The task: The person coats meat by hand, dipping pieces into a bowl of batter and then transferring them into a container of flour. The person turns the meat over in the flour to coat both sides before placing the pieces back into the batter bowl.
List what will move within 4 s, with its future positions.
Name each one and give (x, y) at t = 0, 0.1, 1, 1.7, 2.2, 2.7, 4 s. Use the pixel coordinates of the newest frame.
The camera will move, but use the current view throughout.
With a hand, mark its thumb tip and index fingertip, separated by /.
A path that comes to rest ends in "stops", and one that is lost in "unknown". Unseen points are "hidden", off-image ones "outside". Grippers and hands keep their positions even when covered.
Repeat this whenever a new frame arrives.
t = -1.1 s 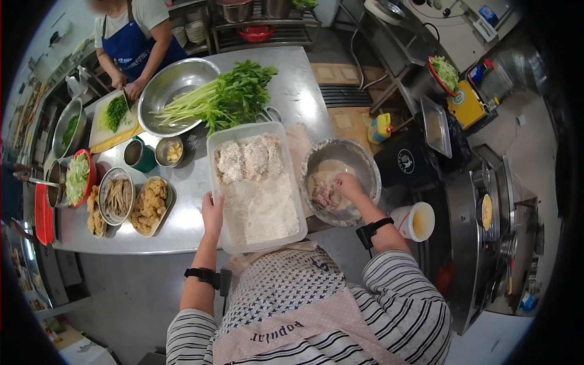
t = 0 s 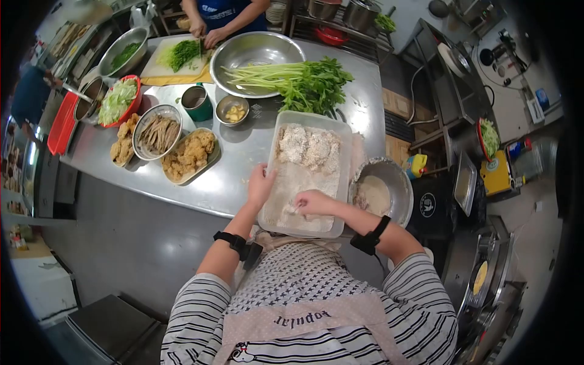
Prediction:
battered piece of raw meat: (292, 209) (303, 205) (360, 156) (388, 201) (388, 199) hidden hidden
left hand: (275, 171)/(267, 167) (276, 171)/(268, 167) (277, 172)/(267, 166) (357, 206)/(353, 196) (374, 208)/(369, 202) (367, 238)/(362, 237) (370, 74)/(368, 73)
right hand: (301, 212)/(297, 208) (311, 203)/(309, 200) (358, 149)/(354, 148) (386, 203)/(384, 203) (393, 203)/(391, 202) (387, 202)/(383, 201) (441, 77)/(438, 75)

